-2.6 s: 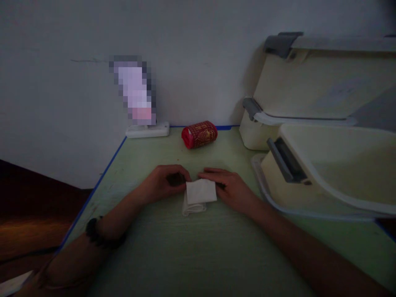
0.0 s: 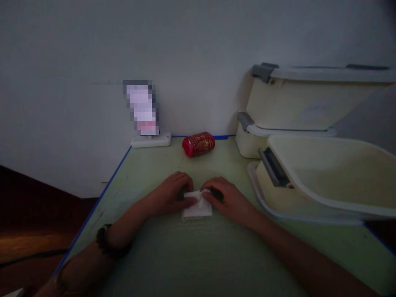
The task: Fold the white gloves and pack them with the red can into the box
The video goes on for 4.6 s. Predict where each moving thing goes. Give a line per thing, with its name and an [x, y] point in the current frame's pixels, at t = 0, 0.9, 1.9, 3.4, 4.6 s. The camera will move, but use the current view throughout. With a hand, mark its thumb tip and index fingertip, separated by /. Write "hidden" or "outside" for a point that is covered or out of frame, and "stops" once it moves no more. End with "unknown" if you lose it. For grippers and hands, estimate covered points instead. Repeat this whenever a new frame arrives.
white latex glove: [197, 205] [198, 195] [197, 199] [202, 185] [202, 186]
left hand: [195, 201]/[191, 194] [197, 187]/[192, 181] [200, 192]/[197, 185] [199, 191]/[203, 184] [201, 203]/[206, 191]
right hand: [205, 195]/[202, 195] [207, 191]/[204, 181] [210, 185]/[208, 183] [211, 180]/[208, 178] [210, 179]/[204, 176]

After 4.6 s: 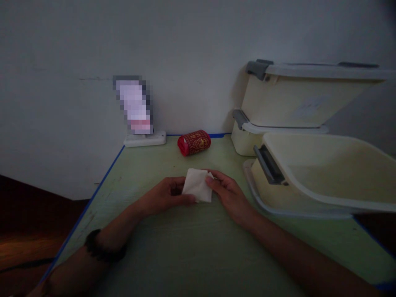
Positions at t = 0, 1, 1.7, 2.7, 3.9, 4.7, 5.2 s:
white latex glove: [197, 185] [196, 184] [200, 181] [203, 187] [205, 195] [183, 185] [195, 192]
left hand: [196, 202]/[202, 190] [196, 196]/[198, 194] [196, 190]/[197, 185] [189, 201]/[201, 190] [194, 207]/[203, 193] [175, 170]/[172, 159] [193, 193]/[188, 181]
right hand: [205, 178]/[200, 175] [205, 180]/[195, 175] [204, 182]/[197, 179] [207, 182]/[201, 180] [204, 182]/[203, 185] [213, 188]/[213, 168] [206, 189]/[206, 186]

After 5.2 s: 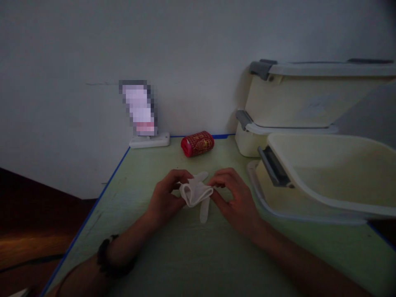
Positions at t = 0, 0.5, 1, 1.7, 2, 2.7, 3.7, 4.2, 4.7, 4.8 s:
white latex glove: [197, 193] [197, 198] [201, 190] [191, 201] [196, 188] [195, 184] [186, 183] [188, 186] [193, 186] [190, 187]
left hand: [196, 194]/[191, 182] [195, 196]/[190, 190] [203, 191]/[199, 193] [192, 194]/[177, 187] [187, 188]/[177, 180] [186, 182]/[179, 175] [186, 184]/[178, 171] [189, 185]/[187, 175] unknown
right hand: [209, 190]/[208, 187] [210, 200]/[207, 197] [201, 200]/[203, 199] [205, 215]/[207, 214] [194, 230]/[200, 221] [197, 211]/[201, 212] [196, 217]/[193, 213] [209, 183]/[209, 168] [217, 185]/[217, 193] [216, 186]/[215, 192]

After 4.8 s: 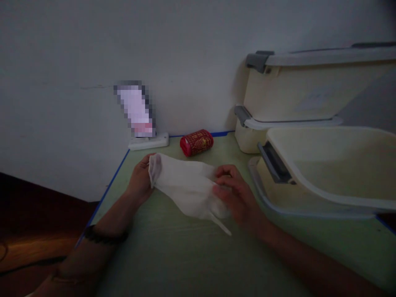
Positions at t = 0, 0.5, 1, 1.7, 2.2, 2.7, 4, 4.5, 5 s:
white latex glove: [189, 187] [190, 193] [199, 195] [199, 197] [203, 200] [193, 194] [192, 256] [191, 237] [190, 230]
left hand: [165, 163]/[160, 160] [173, 165]/[167, 173] [167, 172]/[168, 171] [183, 183]/[188, 167] [173, 171]/[171, 172] [166, 165]/[161, 154] [171, 176]/[167, 128] [178, 170]/[177, 167] [173, 174]/[174, 176]
right hand: [215, 186]/[215, 191] [198, 204]/[200, 206] [216, 174]/[221, 175] [203, 215]/[206, 187] [219, 193]/[217, 178] [215, 192]/[213, 178] [200, 243]/[187, 209] [195, 179]/[193, 165] [195, 178]/[192, 177]

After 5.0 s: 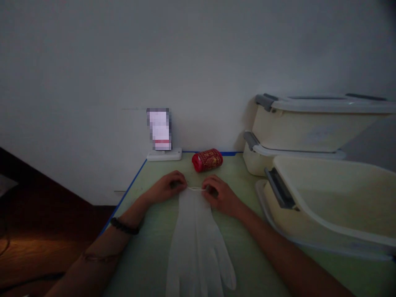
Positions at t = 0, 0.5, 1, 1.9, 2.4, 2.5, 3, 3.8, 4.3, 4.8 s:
white latex glove: [197, 243] [196, 239] [199, 241] [198, 228] [199, 230] [197, 230] [195, 232] [213, 234] [210, 216] [206, 209]
left hand: [186, 186]/[187, 187] [190, 181]/[188, 182] [194, 184]/[195, 187] [191, 186]/[196, 182] [192, 188]/[200, 179] [191, 186]/[201, 180] [209, 181]/[206, 174] [185, 173]/[183, 174] [181, 184]/[175, 180] [177, 184]/[176, 177]
right hand: [205, 192]/[203, 191] [213, 185]/[214, 186] [206, 185]/[206, 187] [205, 182]/[203, 180] [215, 208]/[217, 192] [214, 232]/[217, 207] [210, 220]/[216, 204] [231, 232]/[221, 216] [237, 213]/[226, 204] [227, 196]/[224, 190]

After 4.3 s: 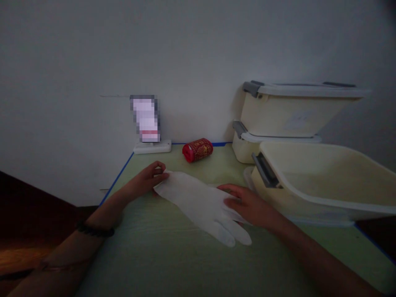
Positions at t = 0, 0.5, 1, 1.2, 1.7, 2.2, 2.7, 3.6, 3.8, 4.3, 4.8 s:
white latex glove: [201, 205] [197, 198] [194, 196] [195, 194] [194, 188] [197, 185] [197, 185] [197, 182] [205, 194] [203, 219] [202, 214]
left hand: [170, 175]/[165, 172] [167, 176]/[166, 169] [151, 198]/[169, 194] [155, 192]/[164, 193] [161, 182]/[163, 182] [161, 175]/[160, 177] [162, 172]/[159, 170] [184, 163]/[177, 155] [174, 143]/[170, 138] [186, 163]/[182, 159] [182, 163]/[181, 160]
right hand: [227, 199]/[216, 192] [217, 184]/[214, 179] [206, 231]/[204, 216] [211, 218]/[208, 217] [219, 195]/[211, 189] [222, 183]/[219, 182] [222, 181]/[218, 177] [202, 215]/[197, 182] [217, 228]/[207, 208] [208, 208]/[205, 201] [210, 201]/[213, 205]

